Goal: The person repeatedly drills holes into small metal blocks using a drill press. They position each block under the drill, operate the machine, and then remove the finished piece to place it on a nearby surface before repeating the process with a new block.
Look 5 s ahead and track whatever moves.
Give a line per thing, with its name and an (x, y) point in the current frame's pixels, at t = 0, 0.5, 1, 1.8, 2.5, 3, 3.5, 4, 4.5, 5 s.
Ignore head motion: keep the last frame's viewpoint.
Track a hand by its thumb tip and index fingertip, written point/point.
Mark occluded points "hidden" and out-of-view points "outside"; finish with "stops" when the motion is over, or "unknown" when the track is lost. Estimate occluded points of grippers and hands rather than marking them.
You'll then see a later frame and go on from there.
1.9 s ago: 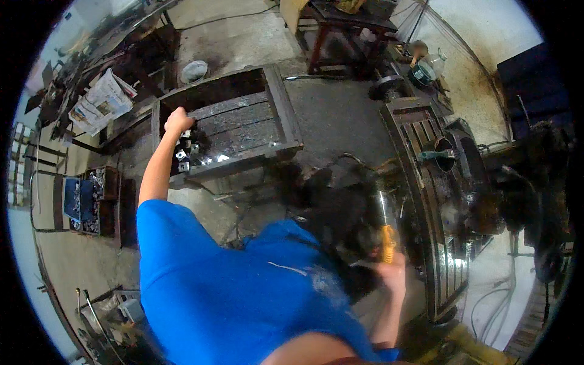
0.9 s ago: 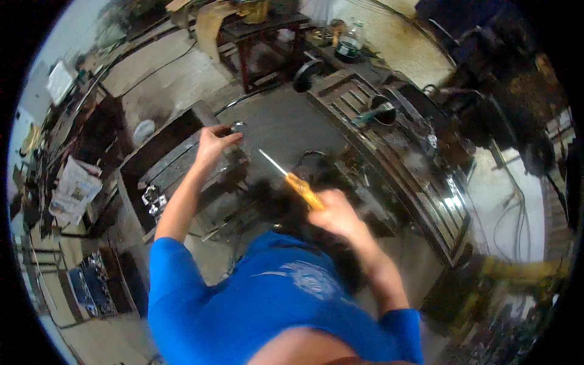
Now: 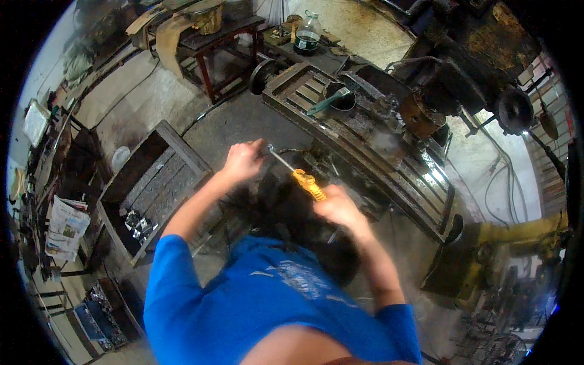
yellow air blow gun: (306, 182) (325, 191) (396, 209) (392, 202) (393, 208) stops
drill press feed lever with pale grip: (550, 156) (550, 156) (550, 156) (550, 156) (550, 156) (550, 156) (533, 196) (521, 193) (515, 198) (510, 203)
small metal block: (266, 149) (297, 147) (379, 141) (384, 144) (395, 137) (394, 137) (392, 134) (393, 134) (397, 136) hidden
left hand: (263, 157)/(260, 142) (290, 147)/(294, 148) (373, 145)/(370, 137) (375, 142)/(372, 137) (388, 142)/(381, 137) (387, 137)/(379, 129) (387, 135)/(381, 123) (385, 137)/(381, 126) (340, 142)/(341, 133) (300, 140)/(301, 133)
right hand: (321, 206)/(326, 206) (333, 219)/(336, 221) (384, 234)/(382, 233) (387, 211)/(388, 203) (391, 245)/(394, 238) (518, 230)/(528, 213) (534, 250)/(533, 236) (514, 255)/(511, 244) (503, 254)/(500, 244) (485, 234)/(482, 238)

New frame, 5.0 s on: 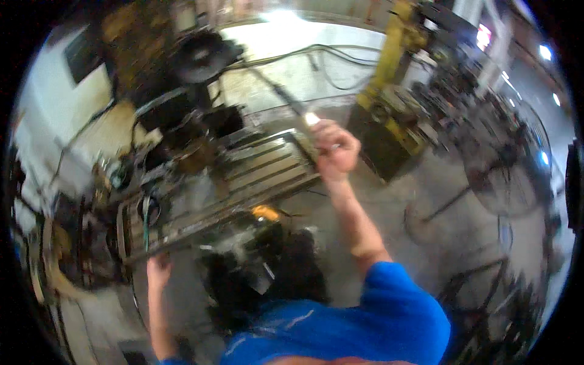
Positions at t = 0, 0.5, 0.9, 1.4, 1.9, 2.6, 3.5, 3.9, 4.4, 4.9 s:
yellow air blow gun: (265, 213) (265, 213) (265, 213) (265, 213) (265, 213) (278, 201) (190, 289) (193, 287) (233, 200) (221, 186)
drill press feed lever with pale grip: (294, 104) (322, 95) (294, 98) hidden hidden hidden hidden (287, 21) stops
small metal block: hidden hidden hidden hidden hidden outside (155, 285) (166, 285) (168, 281) (177, 261)
left hand: (171, 260)/(166, 256) (138, 273)/(134, 266) (133, 343)/(130, 341) outside outside outside (150, 287)/(152, 279) (161, 285)/(163, 281) (167, 282)/(165, 278) (181, 267)/(174, 257)
right hand: (323, 142)/(325, 149) (329, 134)/(329, 134) (339, 108)/(338, 101) unknown

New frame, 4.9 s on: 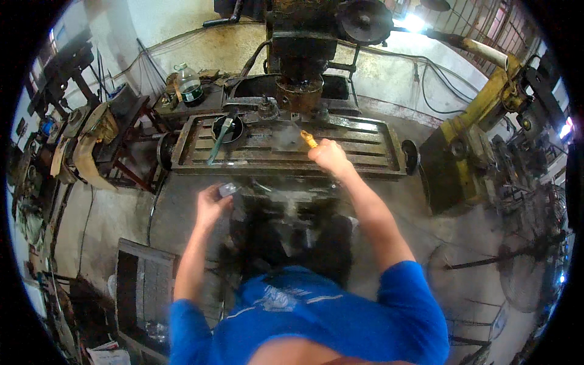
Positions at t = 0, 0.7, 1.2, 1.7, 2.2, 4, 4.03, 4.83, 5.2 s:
yellow air blow gun: (308, 140) (335, 180) stops
drill press feed lever with pale grip: (464, 43) (464, 43) (464, 43) (464, 43) (455, 52) (433, 86) (433, 88) (426, 96) (422, 99)
green-handled brush: (220, 139) (220, 139) (220, 139) (220, 139) (220, 139) (224, 137) (235, 137) (276, 131) (277, 139)
small metal block: (228, 190) (289, 131) (290, 134) (296, 123) stops
left hand: (230, 197)/(226, 185) (288, 139)/(281, 128) (289, 141)/(276, 137) (299, 131)/(283, 125) (294, 128)/(284, 124) (222, 147)/(220, 142) (229, 148)/(228, 144) (268, 140)/(268, 137) (263, 153)/(263, 148)
right hand: (317, 153)/(323, 152) (345, 200)/(348, 201) (340, 188)/(339, 183) (381, 192)/(377, 182) (508, 84)/(489, 58) (459, 131)/(460, 131) (459, 133)/(460, 133) (446, 142)/(449, 143) (444, 146)/(440, 147)

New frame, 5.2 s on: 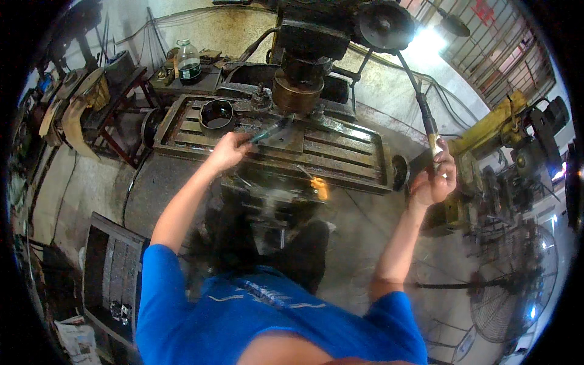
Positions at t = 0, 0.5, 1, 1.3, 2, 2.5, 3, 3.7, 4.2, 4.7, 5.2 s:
yellow air blow gun: (319, 187) (319, 187) (319, 187) (319, 187) (319, 187) (319, 187) (316, 184) (277, 233) (304, 141) (294, 174) (256, 233)
drill press feed lever with pale grip: (428, 120) (427, 122) (437, 120) (446, 114) hidden hidden hidden (492, 63) stops
green-handled brush: (266, 133) (270, 136) (269, 135) (267, 134) (269, 125) (210, 110) (204, 123) stops
left hand: (250, 145)/(250, 140) (256, 146)/(257, 137) (253, 147)/(254, 136) (256, 144)/(254, 132) (257, 137)/(259, 124) (201, 129)/(202, 113) (198, 130)/(192, 115) (248, 187)/(253, 180) (239, 183)/(240, 173) (239, 179)/(242, 179) (208, 194)/(209, 188)
right hand: (441, 173)/(436, 172) (441, 171)/(434, 175) (446, 162)/(445, 164) (460, 153)/(458, 153) unknown

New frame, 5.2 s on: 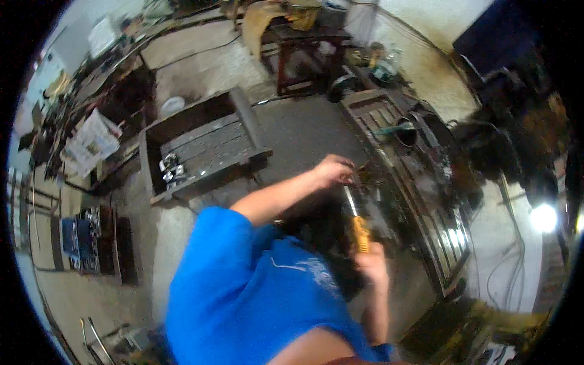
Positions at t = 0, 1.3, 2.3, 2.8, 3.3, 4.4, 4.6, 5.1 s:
yellow air blow gun: (360, 232) (321, 211) (367, 221) (402, 253) (438, 244) (414, 246) stops
small metal block: hidden (241, 123) (365, 169) (425, 181) (433, 176) (441, 185) stops
left hand: (350, 172)/(354, 169) (240, 122)/(244, 123) (356, 159)/(356, 161) (417, 177)/(414, 175) (423, 178)/(416, 166) (427, 188)/(431, 182) (426, 186)/(431, 181) (433, 186)/(432, 174)
right hand: (359, 256)/(356, 253) (328, 239)/(328, 223) (365, 246)/(366, 249) (392, 272)/(390, 272) (425, 256)/(423, 249) (426, 288)/(430, 277) (450, 293)/(456, 280) (507, 299)/(518, 288)

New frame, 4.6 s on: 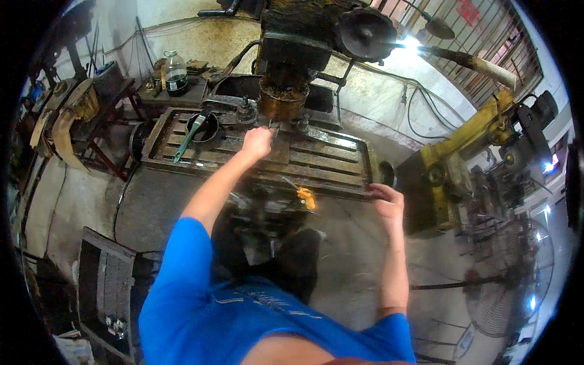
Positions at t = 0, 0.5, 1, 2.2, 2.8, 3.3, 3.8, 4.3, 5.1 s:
drill press feed lever with pale grip: (468, 60) (468, 60) (446, 85) (413, 112) (415, 123) (410, 129) (422, 135) (424, 133) (461, 80)
small metal block: hidden hidden hidden hidden hidden hidden hidden (113, 321) (79, 270)
left hand: (269, 142)/(270, 133) (275, 135)/(266, 128) (268, 133)/(261, 129) (269, 136)/(265, 131) (214, 166)/(214, 153) (163, 195)/(164, 183) (101, 244)/(99, 235) (109, 324)/(105, 319) (86, 272)/(82, 268)
right hand: (377, 202)/(371, 186) (437, 160)/(440, 137) (493, 139)/(487, 117) (442, 168)/(441, 169) (435, 179)/(431, 174) (424, 182)/(420, 179) (437, 166)/(438, 162) (455, 148)/(448, 149) (507, 110)/(507, 91)

